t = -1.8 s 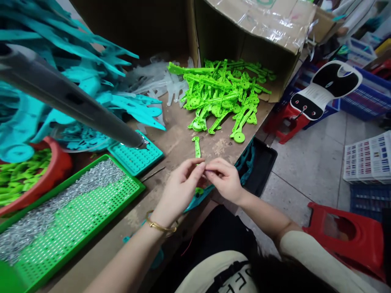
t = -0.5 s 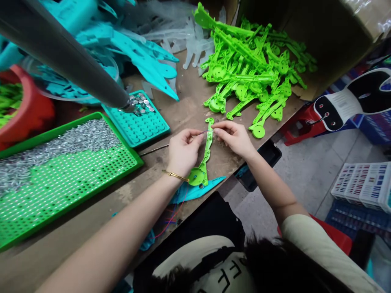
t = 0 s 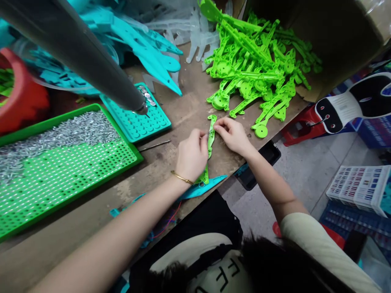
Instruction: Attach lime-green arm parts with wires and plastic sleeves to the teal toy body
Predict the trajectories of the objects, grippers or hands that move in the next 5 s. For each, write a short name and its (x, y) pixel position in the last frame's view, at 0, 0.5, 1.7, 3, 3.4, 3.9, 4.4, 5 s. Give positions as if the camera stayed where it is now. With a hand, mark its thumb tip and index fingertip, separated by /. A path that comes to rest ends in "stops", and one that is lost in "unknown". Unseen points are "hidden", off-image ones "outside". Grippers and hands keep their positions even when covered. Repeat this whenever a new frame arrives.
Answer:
lime-green plastic arm part: (210, 148) (210, 141) (210, 139) (212, 153) stops
thin red and blue wire: (210, 134) (210, 133) (209, 134) (210, 148) (209, 150) (207, 157) stops
left hand: (207, 136)/(207, 138) (207, 144)/(207, 138) (208, 149)/(211, 148) (208, 151)/(209, 149) (207, 153)/(209, 152) (203, 161)/(205, 160) (205, 159)/(207, 158) (205, 159)/(203, 158)
right hand: (214, 126)/(213, 128) (212, 128)/(212, 131) (212, 131)/(211, 133) (213, 148)/(207, 146) (212, 151)/(209, 152) (211, 157)/(210, 159) (212, 152)/(208, 152) (211, 157)/(206, 157)

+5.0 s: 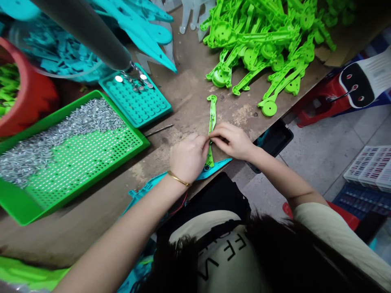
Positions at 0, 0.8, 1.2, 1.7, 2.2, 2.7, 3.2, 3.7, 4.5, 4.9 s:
thin red and blue wire: (210, 138) (209, 141) (209, 140) (208, 137) (206, 139) (205, 142) (203, 144) (201, 147) (199, 150) (198, 152)
left hand: (208, 141)/(207, 140) (209, 152)/(213, 145) (209, 153)/(213, 145) (209, 151)/(211, 145) (203, 152)/(207, 148) (212, 153)/(210, 135) (206, 151)/(210, 134) (202, 160)/(196, 155) (196, 156)/(192, 156) (197, 168)/(196, 167)
right hand: (213, 138)/(209, 139) (211, 138)/(211, 142) (211, 138)/(205, 134) (211, 127)/(210, 128) (212, 130)/(209, 127) (214, 132)/(211, 130) (215, 127)/(211, 123) (211, 138)/(208, 137) (201, 151)/(199, 146) (200, 151)/(201, 149)

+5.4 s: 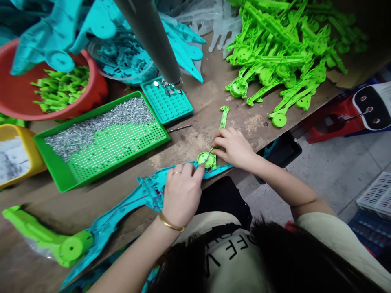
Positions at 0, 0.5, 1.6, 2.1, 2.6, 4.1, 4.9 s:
lime-green plastic arm part: (219, 135) (218, 140) (218, 138) (218, 138) (216, 143) stops
teal toy body with green limb: (150, 192) (150, 189) (149, 190) (135, 198) (150, 198) stops
thin red and blue wire: (208, 155) (202, 161) (190, 164) (184, 171) (180, 174) (205, 152) (205, 152)
left hand: (198, 173)/(204, 164) (192, 170)/(194, 166) (190, 168)/(192, 167) (173, 174)/(189, 170) (173, 169)/(187, 173) (214, 173)/(208, 158) (230, 171)/(213, 148)
right hand: (212, 152)/(213, 149) (213, 151)/(213, 145) (201, 161)/(200, 158) (201, 161)/(197, 163) (192, 177)/(192, 173) (222, 62)/(219, 61) (222, 146)/(221, 145)

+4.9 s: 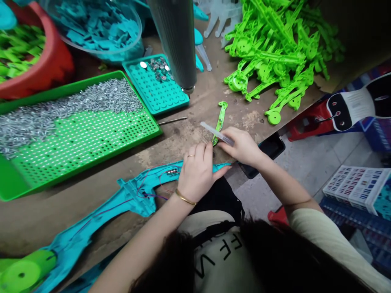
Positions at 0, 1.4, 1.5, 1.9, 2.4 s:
translucent plastic sleeve: (218, 133) (214, 136) (211, 139) (259, 100) (235, 128)
left hand: (229, 166)/(211, 143) (226, 167)/(210, 142) (227, 167)/(211, 141) (227, 168)/(213, 142) (207, 174)/(197, 152)
right hand: (220, 141)/(219, 140) (221, 140)/(218, 139) (220, 141)/(215, 141) (237, 115)/(232, 110) (231, 132)/(233, 129)

